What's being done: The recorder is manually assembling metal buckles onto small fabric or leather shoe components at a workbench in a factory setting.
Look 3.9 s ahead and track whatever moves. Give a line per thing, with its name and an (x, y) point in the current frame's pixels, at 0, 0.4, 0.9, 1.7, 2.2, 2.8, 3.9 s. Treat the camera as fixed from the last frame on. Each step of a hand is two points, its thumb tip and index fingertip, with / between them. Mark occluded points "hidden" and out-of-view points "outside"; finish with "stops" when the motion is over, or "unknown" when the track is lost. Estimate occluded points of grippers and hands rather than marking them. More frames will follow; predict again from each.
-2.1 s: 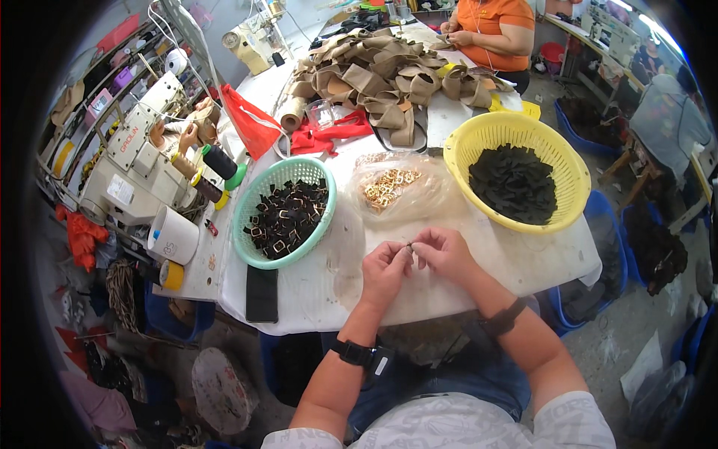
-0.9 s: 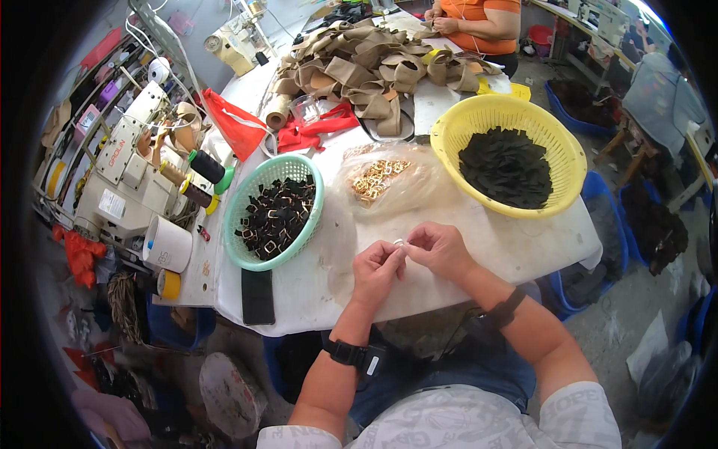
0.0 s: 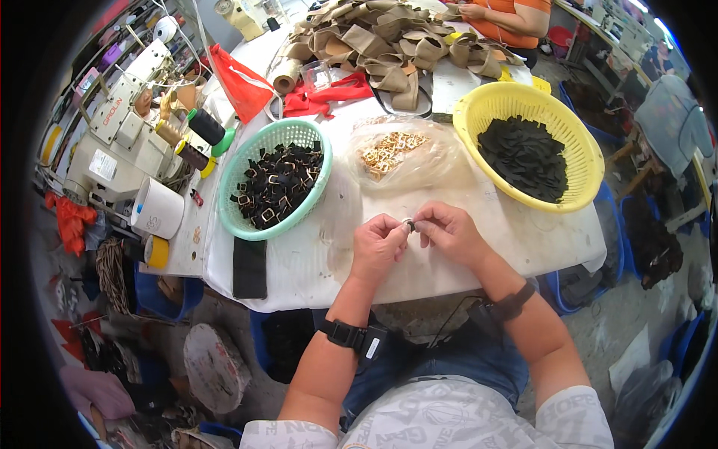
right hand: (419, 225)/(417, 225) (422, 229)/(421, 231) (420, 229)/(417, 231) (423, 232)/(419, 235) (418, 228)/(416, 221) (408, 240)/(413, 228) (416, 232)/(413, 231)

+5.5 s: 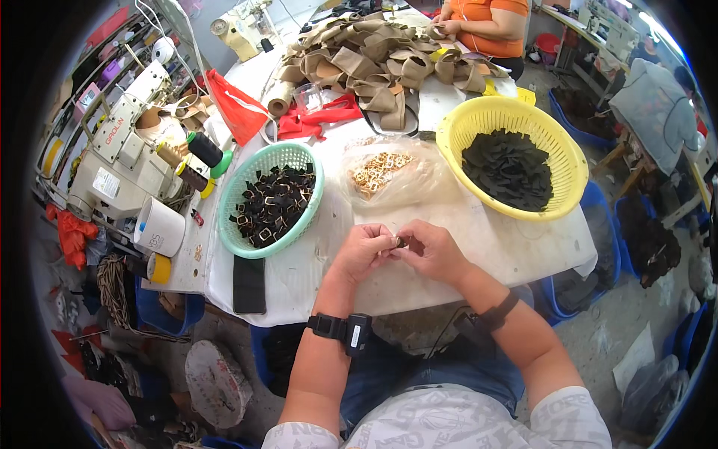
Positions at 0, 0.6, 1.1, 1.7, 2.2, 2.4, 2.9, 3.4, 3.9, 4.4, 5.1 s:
gold buckle with black strap: (401, 241) (399, 242) (398, 241) (401, 240) (407, 233) (385, 212) (255, 191) hidden hidden hidden hidden
gold metal buckle: hidden hidden hidden hidden hidden (398, 242) (398, 242) (390, 238) (384, 234) (387, 232) (376, 222)
left hand: (396, 238)/(392, 242) (392, 241)/(389, 242) (391, 238)/(390, 238) (394, 236)/(393, 238) (405, 233)/(408, 231) (373, 215)/(376, 212) (264, 195)/(259, 191) (397, 242)/(392, 233) (386, 238)/(383, 234) (384, 230)/(386, 226) (369, 221)/(377, 219)
right hand: (398, 252)/(404, 240) (401, 249)/(404, 240) (406, 238)/(406, 247) (406, 238)/(408, 246) (413, 230)/(417, 238) (419, 224)/(424, 238) (414, 215)/(414, 228) (418, 214)/(416, 216) (470, 187)/(473, 186) (512, 182)/(510, 172) (438, 214)/(431, 215)

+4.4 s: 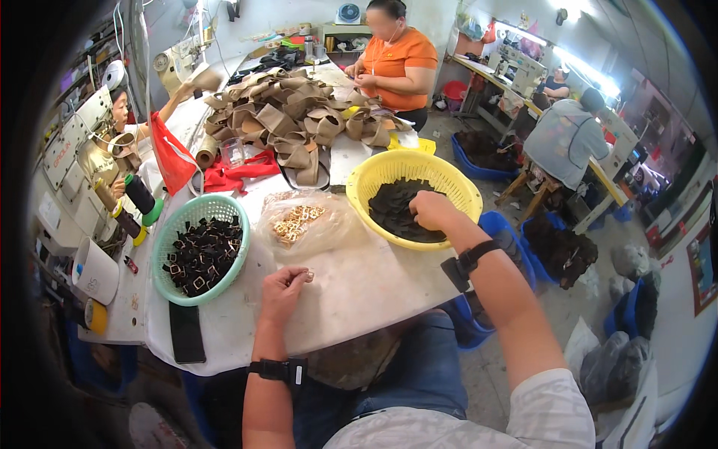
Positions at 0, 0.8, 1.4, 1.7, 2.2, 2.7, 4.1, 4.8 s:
short black strap: hidden (335, 259) (316, 266) (313, 271) (315, 280) (318, 264) (317, 275) (321, 266)
left hand: (305, 275)/(306, 272) (291, 268)/(297, 266) (290, 272)/(295, 267) (299, 277)/(304, 273) (308, 281)/(310, 277) (299, 272)/(305, 273) (310, 278)/(308, 263) (308, 276)/(308, 280)
right hand: (415, 222)/(412, 214) (351, 255)/(346, 256) (325, 268)/(320, 266) (321, 276)/(313, 270) (315, 285)/(312, 278) (322, 269)/(320, 263) (322, 275)/(319, 273) (324, 271)/(323, 266)

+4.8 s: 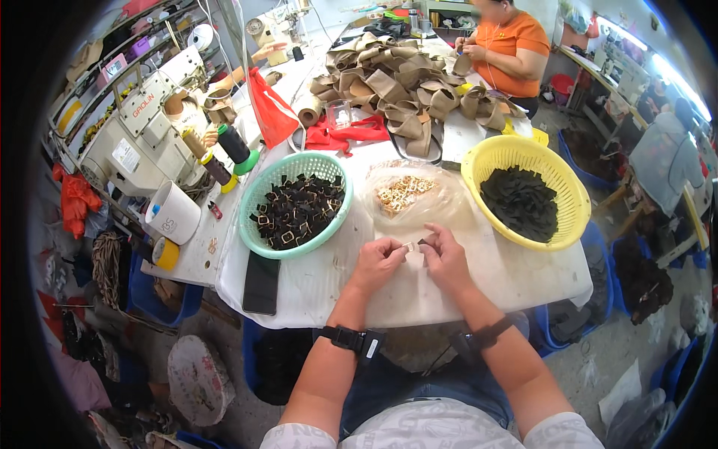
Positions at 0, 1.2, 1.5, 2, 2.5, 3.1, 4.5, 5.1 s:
short black strap: (422, 241) (418, 251) (414, 252) (416, 253) (417, 254) (416, 256) (413, 251) (408, 251)
right hand: (424, 247)/(423, 242) (416, 254)/(417, 247) (418, 254)/(419, 248) (412, 260)/(413, 247) (411, 260)/(414, 250) (411, 262)/(412, 252) (417, 257)/(418, 249) (418, 254)/(414, 248)

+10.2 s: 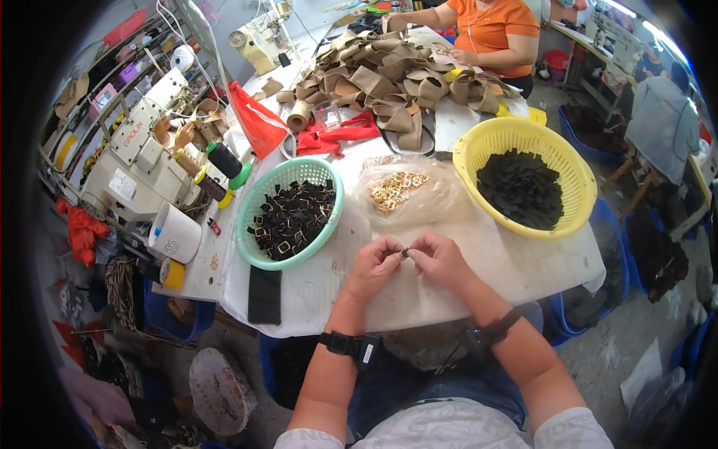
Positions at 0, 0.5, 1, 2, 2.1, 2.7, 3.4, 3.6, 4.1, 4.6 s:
right hand: (412, 253)/(412, 252) (416, 254)/(418, 252) (402, 262)/(406, 250) (407, 263)/(415, 257) (407, 263)/(415, 257) (411, 260)/(418, 252) (415, 249)/(414, 254) (416, 243)/(417, 253) (417, 238)/(415, 251) (417, 245)/(419, 253)

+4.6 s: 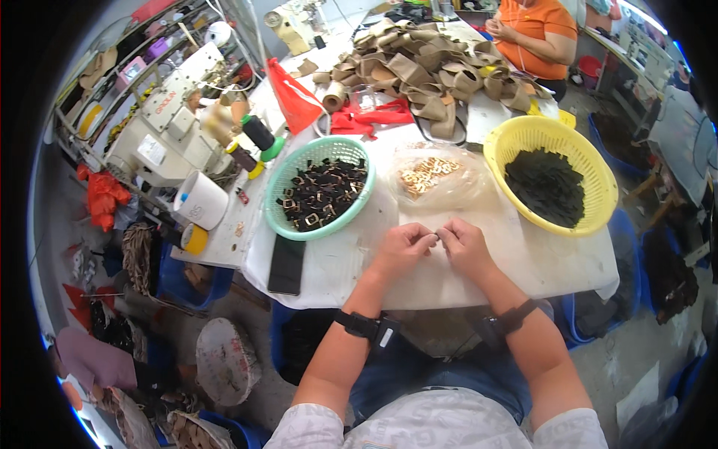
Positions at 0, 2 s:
left hand: (432, 238)/(432, 240) (422, 213)/(421, 212)
right hand: (441, 230)/(442, 238) (466, 232)/(471, 229)

